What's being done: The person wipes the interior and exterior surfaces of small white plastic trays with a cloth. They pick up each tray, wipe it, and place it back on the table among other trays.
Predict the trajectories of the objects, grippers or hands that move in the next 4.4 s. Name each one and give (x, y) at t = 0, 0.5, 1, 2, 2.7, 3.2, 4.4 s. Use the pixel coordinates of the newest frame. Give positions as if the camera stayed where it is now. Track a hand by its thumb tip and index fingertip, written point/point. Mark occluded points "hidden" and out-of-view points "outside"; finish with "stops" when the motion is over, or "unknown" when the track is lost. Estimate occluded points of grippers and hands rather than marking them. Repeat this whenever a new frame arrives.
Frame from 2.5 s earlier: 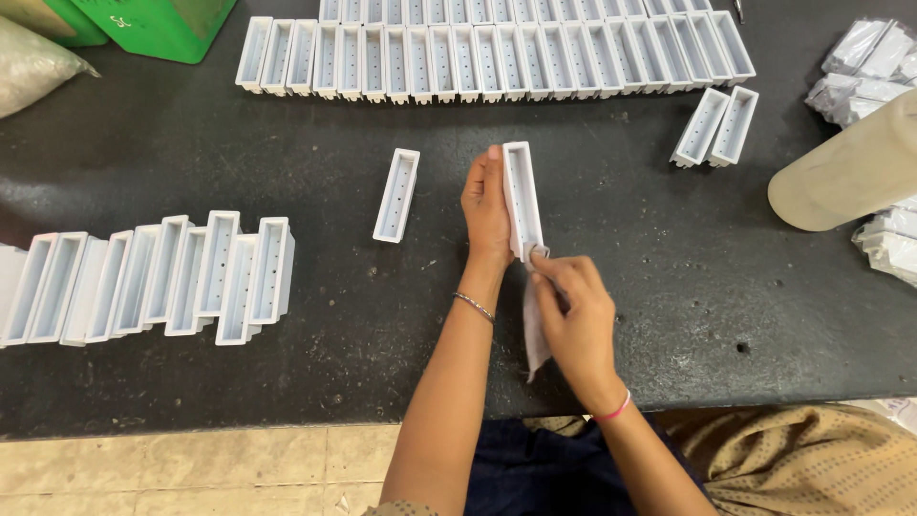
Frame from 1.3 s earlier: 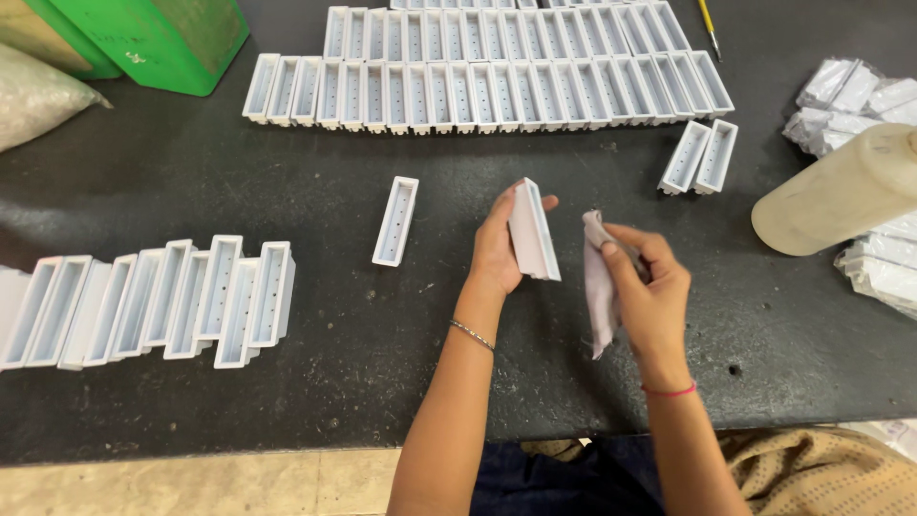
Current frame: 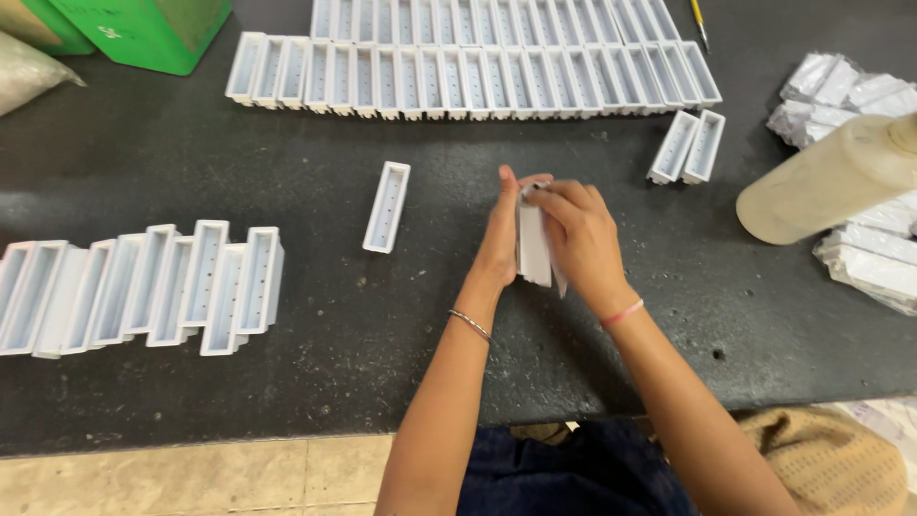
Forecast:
pale pinkish-grey cloth: (556, 265) (579, 359) (590, 295) (537, 319) (554, 334) (614, 231) (574, 225)
small white plastic tray: (533, 241) (534, 233) (512, 232) (488, 228) (516, 230) (636, 153) (652, 146)
small white plastic tray: (385, 206) (385, 206) (385, 206) (385, 206) (385, 206) (385, 206) (518, 208)
left hand: (503, 173)/(552, 180) (530, 189)/(544, 181) (507, 184)/(533, 191) (476, 180)/(493, 191) (470, 173)/(508, 193) (356, 175)/(347, 166) (506, 170)/(505, 178)
right hand: (550, 214)/(533, 198) (567, 325)/(549, 312) (599, 256)/(594, 238) (543, 295)/(514, 279) (546, 285)/(544, 264) (631, 196)/(640, 182) (582, 193)/(578, 186)

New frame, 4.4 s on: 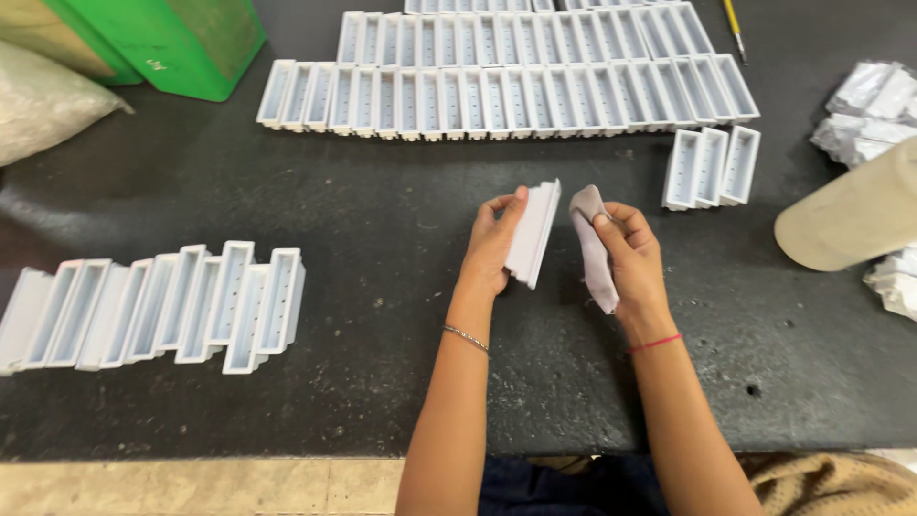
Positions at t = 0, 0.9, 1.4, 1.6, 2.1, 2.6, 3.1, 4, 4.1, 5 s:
pale pinkish-grey cloth: (593, 252) (553, 334) (534, 335) (534, 362) (543, 266) (574, 364) (570, 274) (605, 361) (613, 346) (549, 329)
small white plastic tray: (533, 234) (545, 241) (531, 235) (533, 236) (533, 244) (540, 247) (556, 254) (538, 234) stops
left hand: (521, 195)/(521, 202) (534, 197)/(547, 205) (522, 194)/(539, 199) (522, 195)/(541, 201) (532, 201)/(543, 197) (536, 205)/(547, 203) (551, 215)/(558, 209) (516, 201)/(555, 204) (510, 195)/(560, 204) (526, 202)/(562, 190)
right hand: (601, 219)/(598, 211) (556, 291)/(545, 274) (541, 296)/(525, 279) (538, 322)/(520, 299) (553, 227)/(543, 208) (564, 323)/(538, 310) (576, 230)/(565, 205) (598, 318)/(584, 301) (607, 298)/(599, 279) (550, 299)/(524, 270)

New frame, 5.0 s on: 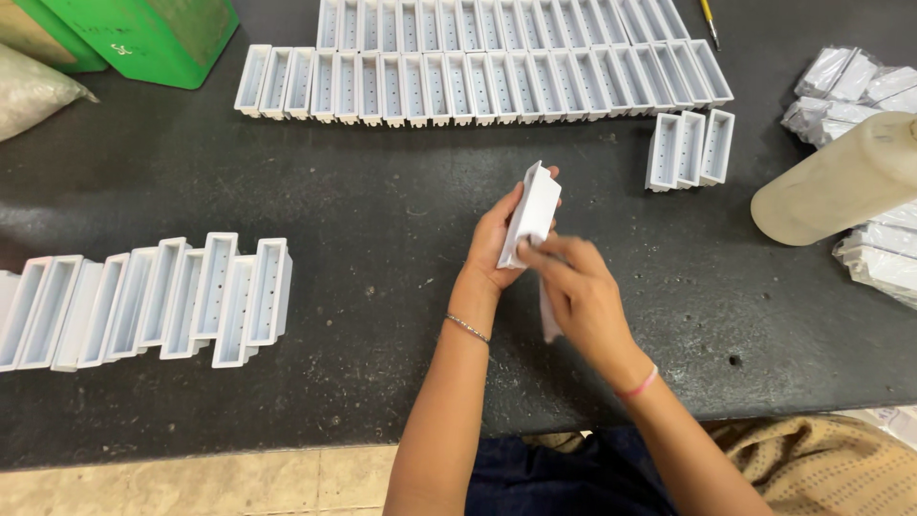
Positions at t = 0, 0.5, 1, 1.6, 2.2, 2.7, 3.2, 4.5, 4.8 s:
pale pinkish-grey cloth: (549, 304) (559, 313) (546, 311) (573, 295) (621, 258) (641, 261) stops
small white plastic tray: (530, 215) (520, 213) (513, 206) (508, 208) (514, 213) (505, 213) (502, 212) (504, 209) (509, 209)
left hand: (519, 182)/(554, 170) (493, 185)/(528, 181) (472, 186)/(504, 188) (474, 183)/(490, 183) (483, 188)/(512, 181) (479, 187)/(506, 180) (476, 185)/(495, 178) (470, 186)/(477, 177) (475, 180)/(500, 167)
right hand: (548, 275)/(523, 247) (567, 286)/(552, 259) (555, 281)/(536, 259) (587, 260)/(579, 237) (636, 224)/(632, 200) (663, 228)/(666, 210) stops

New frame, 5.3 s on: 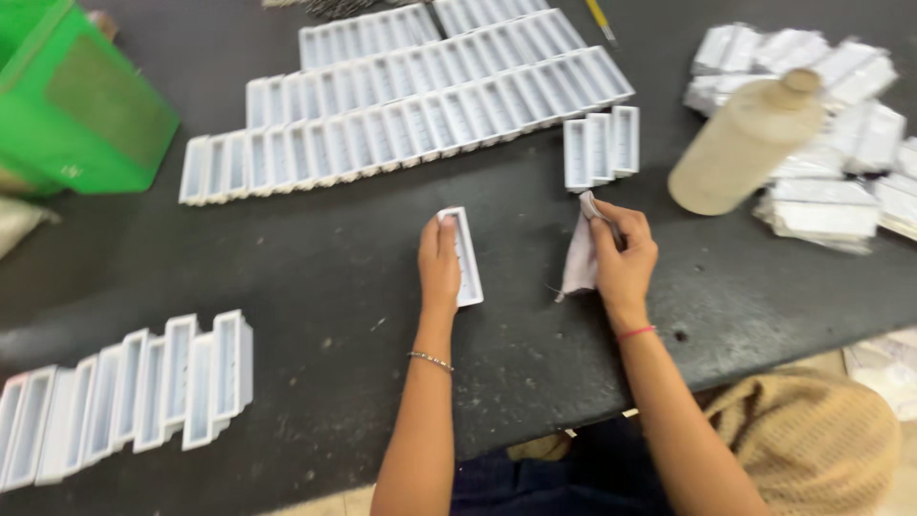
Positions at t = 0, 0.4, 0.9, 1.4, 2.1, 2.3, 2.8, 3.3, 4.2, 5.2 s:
pale pinkish-grey cloth: (579, 255) (618, 239) (618, 239) (610, 245) (524, 268) (492, 243) (485, 232) stops
small white plastic tray: (461, 257) (458, 258) (529, 177) (549, 158) stops
small white plastic tray: (599, 146) (599, 146) (599, 146) (599, 146) (599, 146) (599, 146) (599, 146) (605, 137) (608, 136) (601, 126)
small white plastic tray: (625, 140) (625, 140) (625, 140) (625, 140) (625, 140) (625, 140) (614, 127) (623, 121) stops
left hand: (445, 221)/(449, 215) (481, 269)/(445, 229) (560, 199)/(537, 174) (557, 184)/(534, 165) (525, 224)/(526, 215) (469, 200)/(471, 192) (458, 189)/(460, 182) stops
right hand: (598, 222)/(600, 205) (643, 215)/(649, 199) (641, 217)/(644, 201) (628, 216)/(629, 200) (544, 234)/(539, 223) (574, 208)/(573, 195) (596, 152)/(612, 145) (627, 136)/(630, 133) (638, 129)/(628, 128) (574, 185)/(582, 172)

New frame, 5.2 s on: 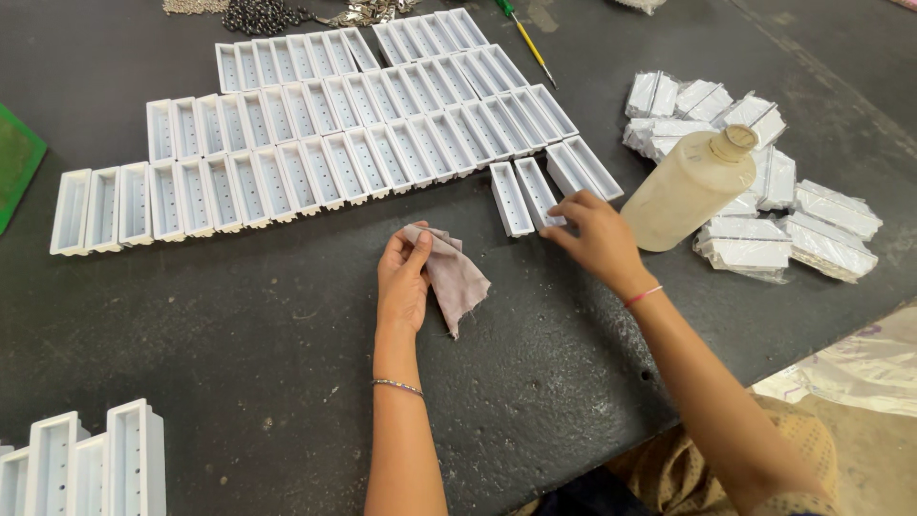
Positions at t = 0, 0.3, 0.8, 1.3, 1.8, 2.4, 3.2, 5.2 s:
pale pinkish-grey cloth: (454, 280) (456, 281) (454, 281) (453, 280) (455, 281) (468, 269) (518, 289) hidden
small white plastic tray: (537, 193) (542, 188) (562, 182) stops
left hand: (424, 234)/(426, 226) (424, 235)/(426, 226) (424, 234)/(426, 225) (425, 235)/(425, 226) (426, 236)/(428, 226) (443, 230)/(441, 218) (509, 249)/(506, 241) unknown
right hand: (547, 230)/(553, 217) (561, 221)/(567, 215) (579, 229)/(604, 196) (581, 219)/(592, 216) (589, 225)/(599, 215) (525, 267)/(531, 265) (516, 280)/(532, 247) unknown

